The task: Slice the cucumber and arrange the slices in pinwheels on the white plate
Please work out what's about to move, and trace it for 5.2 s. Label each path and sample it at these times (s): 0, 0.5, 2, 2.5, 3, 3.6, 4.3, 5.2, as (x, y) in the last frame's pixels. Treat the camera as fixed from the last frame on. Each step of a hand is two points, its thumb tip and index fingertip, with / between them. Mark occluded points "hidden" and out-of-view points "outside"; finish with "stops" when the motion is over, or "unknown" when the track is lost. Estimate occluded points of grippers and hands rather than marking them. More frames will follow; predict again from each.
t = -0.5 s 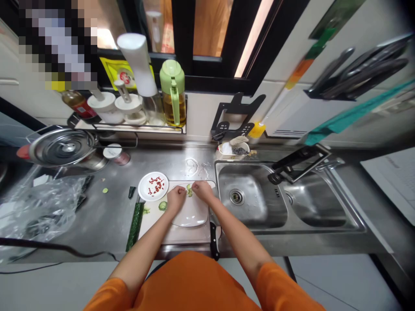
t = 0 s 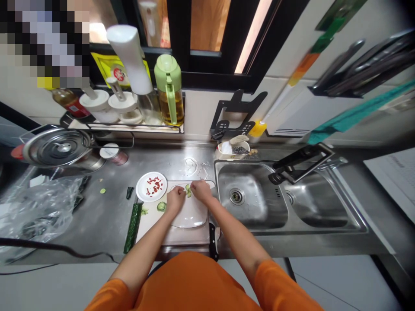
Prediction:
thin cucumber slice: (161, 206) (161, 206) (161, 206) (162, 205) (163, 206) (175, 207) (195, 211) (201, 204)
left hand: (182, 192)/(183, 190) (183, 192)/(183, 190) (158, 203)/(158, 201) (160, 207)/(159, 203) (161, 207)/(158, 207) (175, 207)/(172, 206) (193, 204)/(195, 210) (195, 205)/(196, 204)
right hand: (194, 187)/(192, 189) (193, 187)/(192, 189) (199, 202)/(197, 204) (193, 216)/(191, 218) (193, 216)/(191, 218) (188, 210)/(186, 205) (198, 209)/(197, 209) (206, 200)/(204, 200)

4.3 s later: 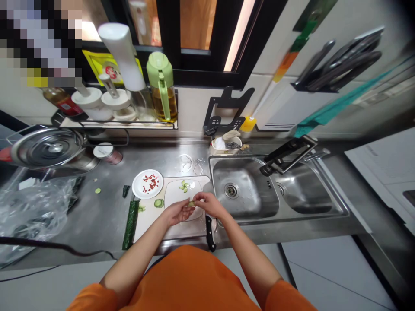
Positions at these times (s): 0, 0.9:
thin cucumber slice: (191, 204) (197, 198)
right hand: (194, 202)/(193, 202) (202, 194)/(200, 194)

